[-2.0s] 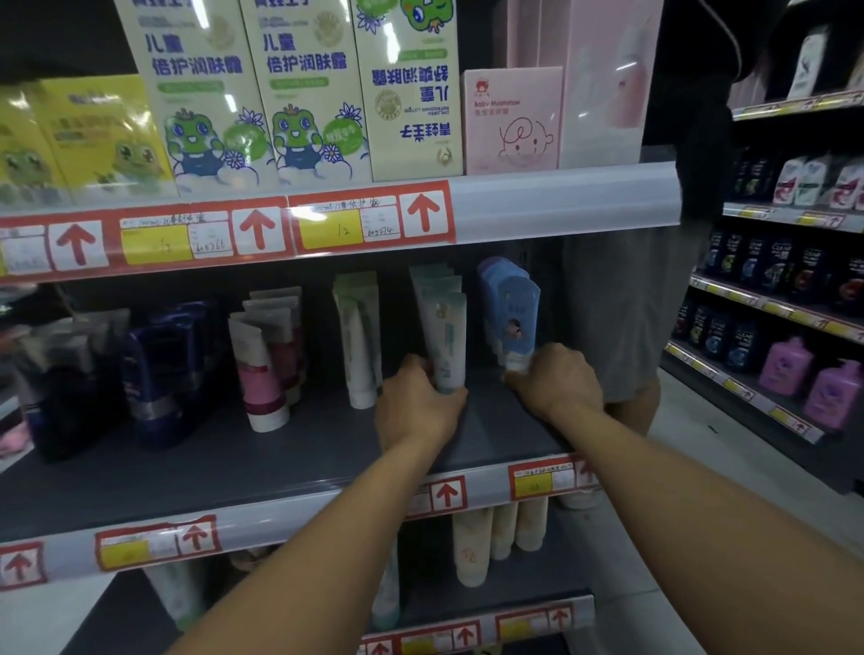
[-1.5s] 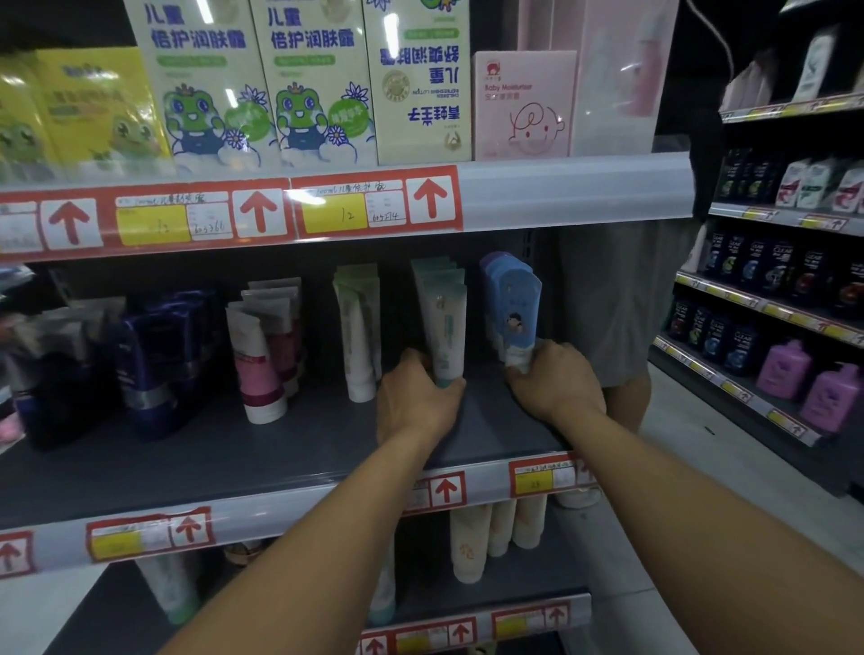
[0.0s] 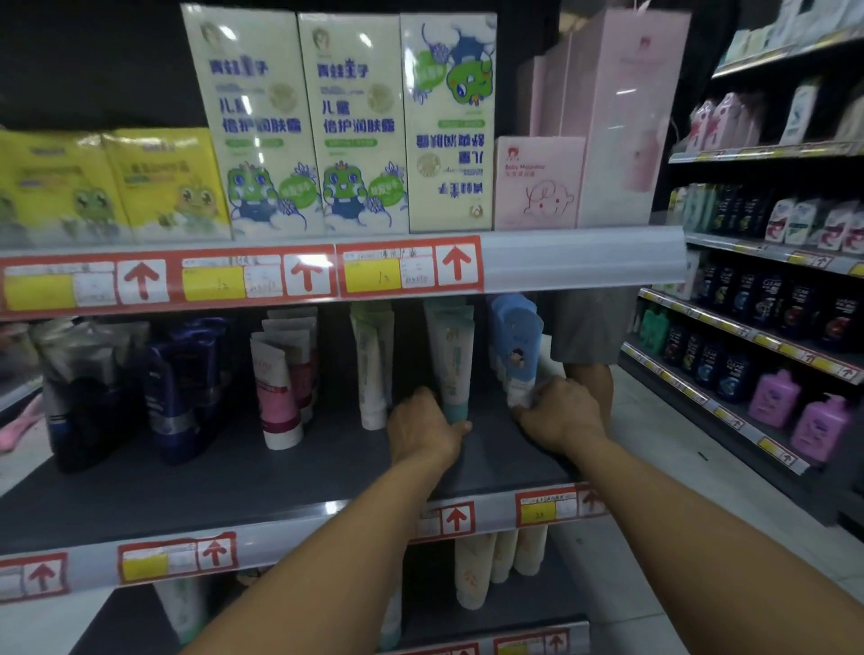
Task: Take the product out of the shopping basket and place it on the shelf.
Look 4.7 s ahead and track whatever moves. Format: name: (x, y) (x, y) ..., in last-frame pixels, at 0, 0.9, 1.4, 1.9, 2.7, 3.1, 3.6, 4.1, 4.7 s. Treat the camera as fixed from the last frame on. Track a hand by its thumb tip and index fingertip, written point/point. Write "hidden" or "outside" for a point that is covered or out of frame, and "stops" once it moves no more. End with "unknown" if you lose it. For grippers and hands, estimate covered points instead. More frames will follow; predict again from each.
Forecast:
dark blue Nivea Men tube: (173, 402) (173, 402) (173, 402) (173, 402) (181, 396) (184, 396) (195, 395) stops
left hand: (467, 420)/(432, 396) (323, 489)/(323, 461) (123, 520)/(130, 486) (57, 492)/(55, 464) (99, 444)/(54, 435) (95, 440)/(50, 440) (101, 440)/(53, 435) (108, 444)/(63, 437) (108, 444)/(58, 434)
right hand: (515, 406)/(539, 400) (436, 459)/(457, 441) (256, 477)/(279, 446) (157, 475)/(194, 445) (160, 456)/(202, 436) (160, 454)/(201, 438) (174, 449)/(214, 426) (171, 447)/(219, 422) (167, 450)/(219, 421)

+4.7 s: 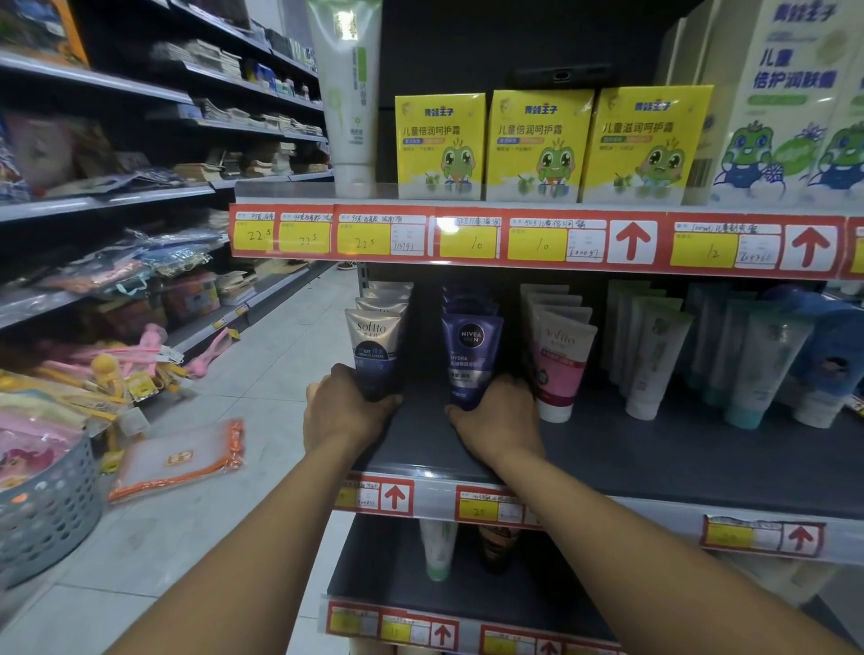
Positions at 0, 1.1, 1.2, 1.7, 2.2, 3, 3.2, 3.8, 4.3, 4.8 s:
white and light green tube: (656, 363) (656, 363) (656, 363) (656, 356) (656, 360) (657, 358) (656, 358) (655, 358) (661, 355) (674, 364)
left hand: (402, 390)/(357, 374) (577, 419)/(574, 394) (579, 417)/(559, 385) (576, 416)/(533, 387) (580, 407)/(540, 389) (588, 405)/(543, 391) (588, 404)/(543, 390) (588, 405)/(538, 389) (592, 407)/(543, 389) (604, 401)/(594, 385)
right hand: (448, 404)/(484, 385) (668, 425)/(674, 407) (676, 429)/(680, 412) (631, 415)/(669, 397) (635, 412)/(657, 396) (637, 406)/(664, 397) (637, 406)/(663, 397) (636, 404)/(664, 398) (641, 395)/(679, 385) (710, 382)/(719, 361)

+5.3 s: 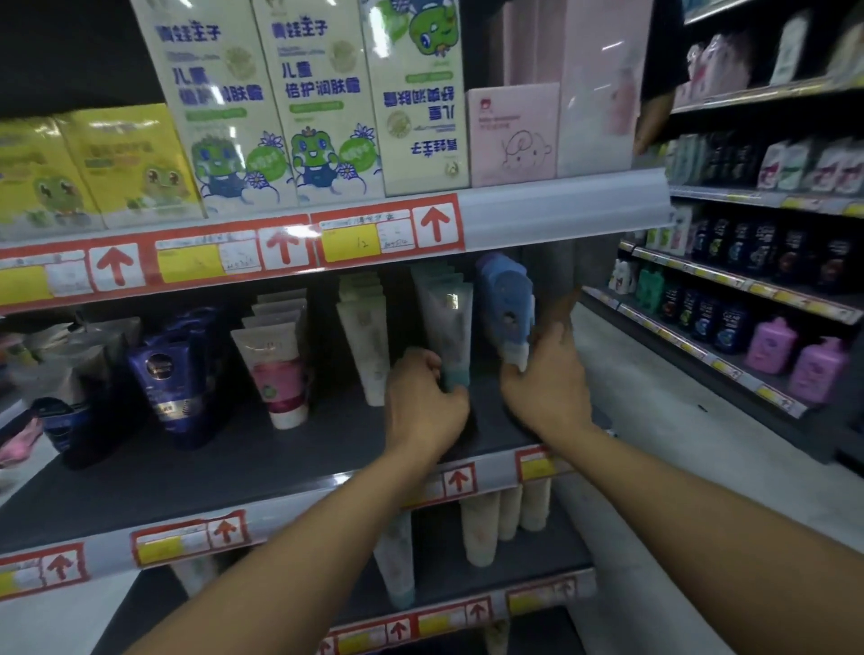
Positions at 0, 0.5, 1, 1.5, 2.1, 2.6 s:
left hand: (458, 385)/(442, 366) (472, 376)/(433, 357) (471, 372)/(432, 358) stops

